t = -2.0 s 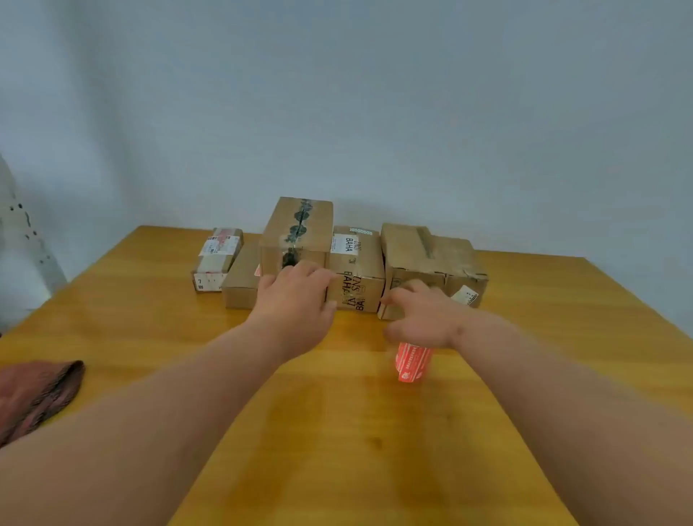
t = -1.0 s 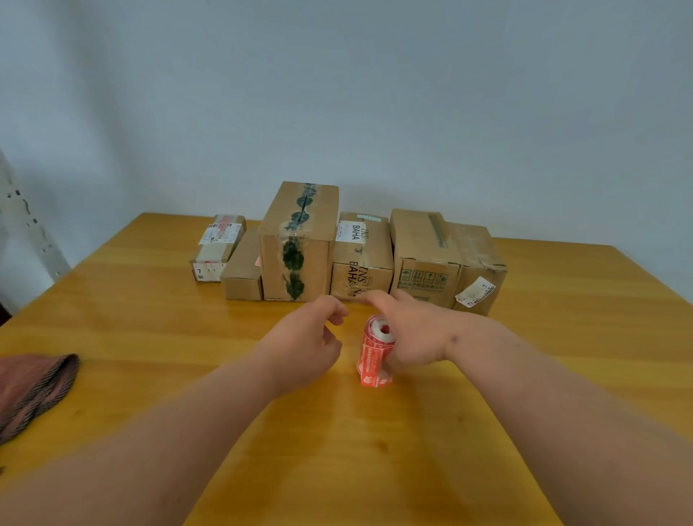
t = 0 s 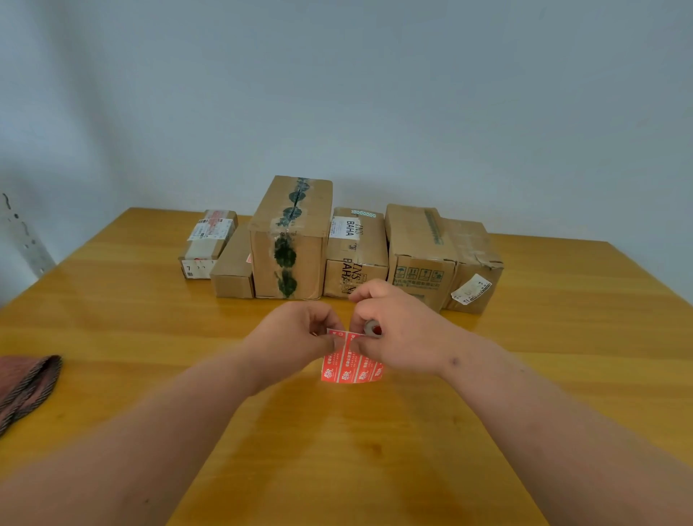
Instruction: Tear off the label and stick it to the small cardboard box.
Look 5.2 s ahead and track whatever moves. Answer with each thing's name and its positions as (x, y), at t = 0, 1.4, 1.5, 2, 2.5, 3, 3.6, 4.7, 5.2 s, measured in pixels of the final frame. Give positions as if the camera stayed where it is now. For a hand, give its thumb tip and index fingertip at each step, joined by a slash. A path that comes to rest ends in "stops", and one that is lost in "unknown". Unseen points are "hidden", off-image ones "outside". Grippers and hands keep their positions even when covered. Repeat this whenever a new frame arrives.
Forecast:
red label sticker: hidden hidden hidden hidden (333, 343) (331, 341) (338, 337) (341, 330) (343, 332)
left hand: (345, 337)/(343, 342) (344, 320)/(345, 333) (344, 326)/(344, 334) (343, 324)/(339, 337) (343, 330)/(339, 337) (341, 324)/(338, 333) (341, 329)/(343, 331) (348, 334)/(345, 329) (351, 341)/(347, 332)
right hand: (348, 343)/(349, 335) (342, 343)/(354, 336) (343, 342)/(356, 338) (343, 341)/(356, 343) (338, 341)/(350, 337) (336, 344)/(351, 341) (336, 352)/(354, 349) (342, 339)/(353, 349) (341, 345)/(358, 349)

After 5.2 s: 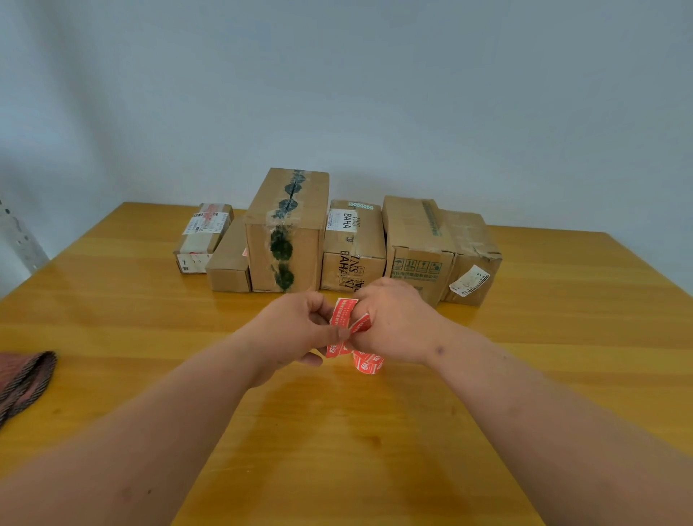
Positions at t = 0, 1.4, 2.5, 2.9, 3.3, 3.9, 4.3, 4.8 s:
roll of red labels: (368, 359) (365, 357) (362, 358) (355, 334) stops
red label sticker: (340, 324) (326, 314) (317, 311) (305, 304) (277, 283) (281, 310) (288, 318) (296, 320)
left hand: (348, 333)/(344, 324) (327, 322)/(323, 314) (320, 319)/(318, 311) (307, 312)/(307, 302) (281, 292)/(278, 286) (275, 336)/(274, 333) (278, 345)/(275, 343) (282, 347)/(289, 347)
right hand: (339, 338)/(355, 341) (339, 339)/(351, 343) (324, 347)/(339, 301) (331, 286)/(335, 291) (292, 292)/(297, 300) (282, 335)/(277, 351) (283, 346)/(273, 363) (289, 346)/(281, 360)

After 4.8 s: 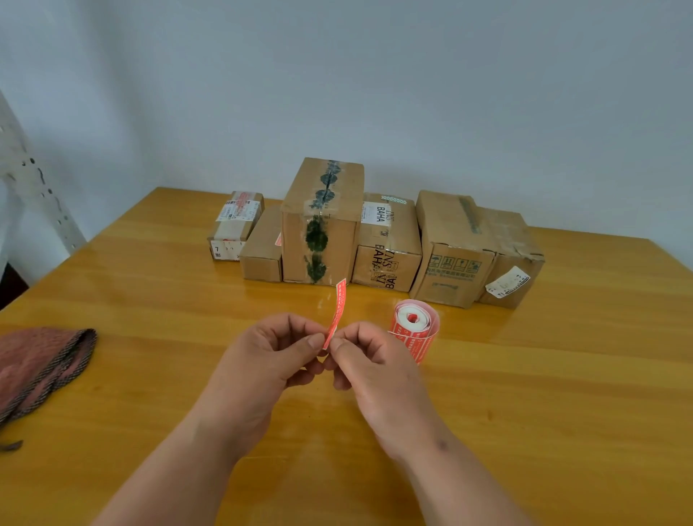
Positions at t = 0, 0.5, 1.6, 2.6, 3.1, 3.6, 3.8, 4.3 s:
roll of red labels: (414, 331) (414, 331) (414, 331) (407, 350) (454, 320) stops
red label sticker: (337, 312) (345, 322) (308, 267) (358, 285) (377, 279) (352, 279) (344, 277) (271, 280)
white label backing paper: hidden hidden (367, 279) (352, 344) stops
left hand: (322, 339)/(330, 340) (327, 338)/(335, 347) (278, 271)/(286, 283) (328, 285)/(334, 297) (343, 273)/(351, 275) (334, 282)/(329, 271) (272, 255)/(274, 257) (226, 226)/(221, 204)
right hand: (330, 338)/(321, 353) (329, 340)/(325, 358) (357, 286)/(370, 299) (406, 324)/(390, 314) (409, 275)/(407, 243) (373, 273)/(367, 268) (362, 263)/(362, 241) (290, 262)/(276, 259)

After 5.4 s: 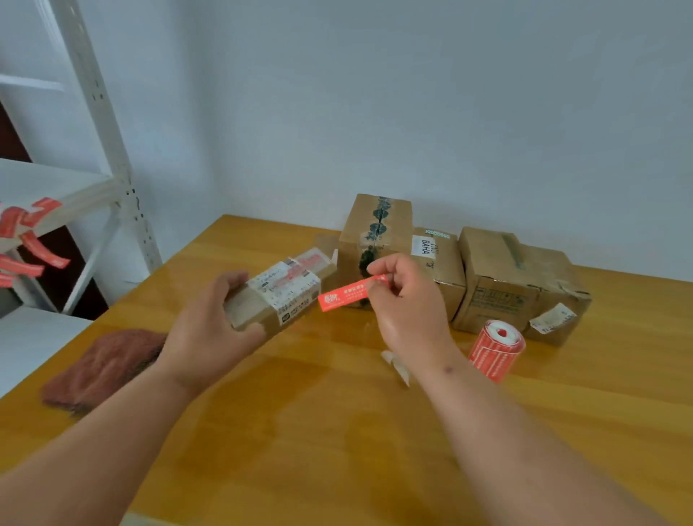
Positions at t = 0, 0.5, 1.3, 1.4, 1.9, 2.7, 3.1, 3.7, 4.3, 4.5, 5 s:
red label sticker: (351, 293) (362, 352) (344, 347) (346, 353) (349, 349) (341, 368) (339, 371) (339, 373) (334, 379) (350, 381) (331, 384)
small narrow cardboard box with shipping label: (279, 293) (336, 391) (336, 391) (336, 391) (336, 391) (328, 400) (326, 402) (326, 402) (330, 399) (335, 402) (324, 401)
left hand: (265, 327)/(249, 272) (333, 360)/(328, 338) (335, 347)/(334, 339) (334, 352)/(334, 351) (332, 344)/(330, 355) (330, 363)/(327, 344) (325, 367)/(323, 347) (322, 367)/(323, 344) (316, 360)/(308, 342) (351, 367)/(322, 357) (310, 387)/(326, 359)
right hand: (369, 277)/(364, 269) (375, 331)/(377, 327) (354, 320)/(355, 326) (355, 326)/(354, 333) (356, 328)/(349, 334) (358, 337)/(352, 342) (354, 348)/(348, 353) (350, 352)/(344, 353) (369, 348)/(362, 338) (345, 351)/(358, 346) (351, 364)/(351, 345)

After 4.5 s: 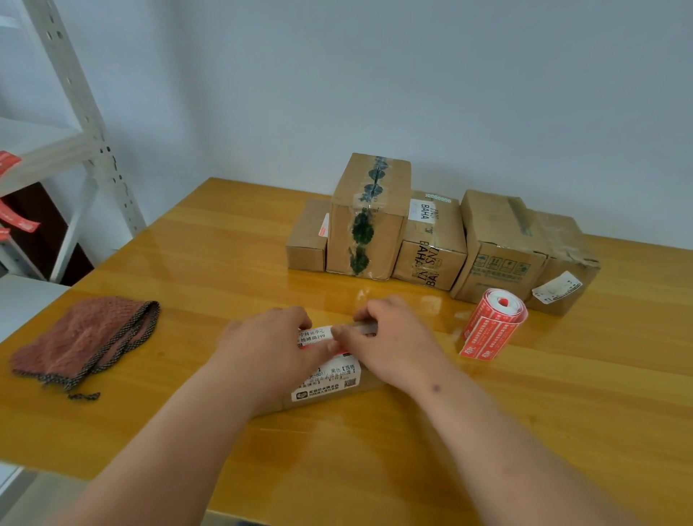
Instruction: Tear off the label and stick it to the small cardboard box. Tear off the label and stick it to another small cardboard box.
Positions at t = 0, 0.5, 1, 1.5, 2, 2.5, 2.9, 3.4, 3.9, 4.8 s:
roll of red labels: (493, 324) (493, 324) (493, 324) (493, 324) (493, 324) (493, 324) (493, 324) (486, 331) (472, 337) (467, 337)
red label sticker: (340, 350) (319, 354) (319, 355) (317, 355) hidden hidden hidden hidden hidden hidden
small narrow cardboard box with shipping label: (319, 373) (308, 372) (310, 378) (305, 378) (305, 347) (313, 320) (325, 305) stops
left hand: (340, 336)/(310, 326) (296, 356)/(314, 328) (314, 335)/(311, 331) (283, 350)/(307, 331) (283, 315)/(285, 316) (268, 286)/(258, 303) (314, 266)/(298, 248) (425, 305)/(422, 283) (448, 299)/(458, 304) (451, 300)/(453, 318)
right hand: (334, 320)/(349, 315) (341, 333)/(341, 314) (322, 327)/(346, 333) (346, 337)/(335, 316) (339, 324)/(350, 303) (363, 296)/(373, 290) (434, 298)/(420, 262) (488, 330)/(479, 323) (454, 322)/(470, 318) (456, 317)/(456, 319)

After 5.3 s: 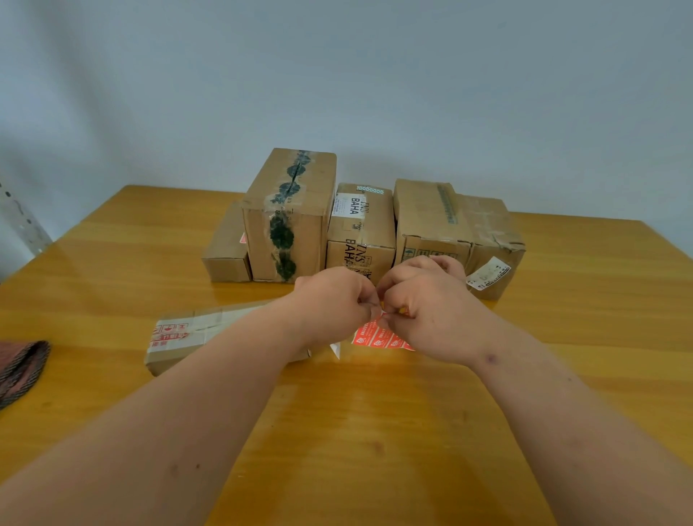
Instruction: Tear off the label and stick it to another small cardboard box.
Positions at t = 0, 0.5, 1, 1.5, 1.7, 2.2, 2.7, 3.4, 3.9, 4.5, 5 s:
roll of red labels: (390, 336) (390, 333) (401, 332) (400, 333) (400, 334) (399, 333) (399, 332) (403, 334) (413, 337) stops
red label sticker: hidden hidden hidden (372, 321) (371, 319) (370, 316) (371, 311) (373, 308) (376, 298) (372, 294) (364, 285)
left hand: (376, 304)/(375, 319) (378, 305)/(375, 318) (392, 297)/(392, 306) (383, 300)/(379, 316) (379, 299)/(376, 314) (386, 309)/(379, 321) (376, 301)/(375, 316) (379, 312)/(377, 317) (378, 297)/(373, 306) (370, 303)/(369, 304) (363, 284)/(359, 290)
right hand: (383, 316)/(385, 326) (387, 316)/(388, 324) (382, 317)/(393, 321) (379, 313)/(385, 316) (378, 312)/(386, 315) (377, 316)/(388, 315) (371, 315)/(384, 315) (368, 321)/(393, 317) (369, 318)/(392, 322) (374, 309)/(385, 311) (378, 310)/(389, 316)

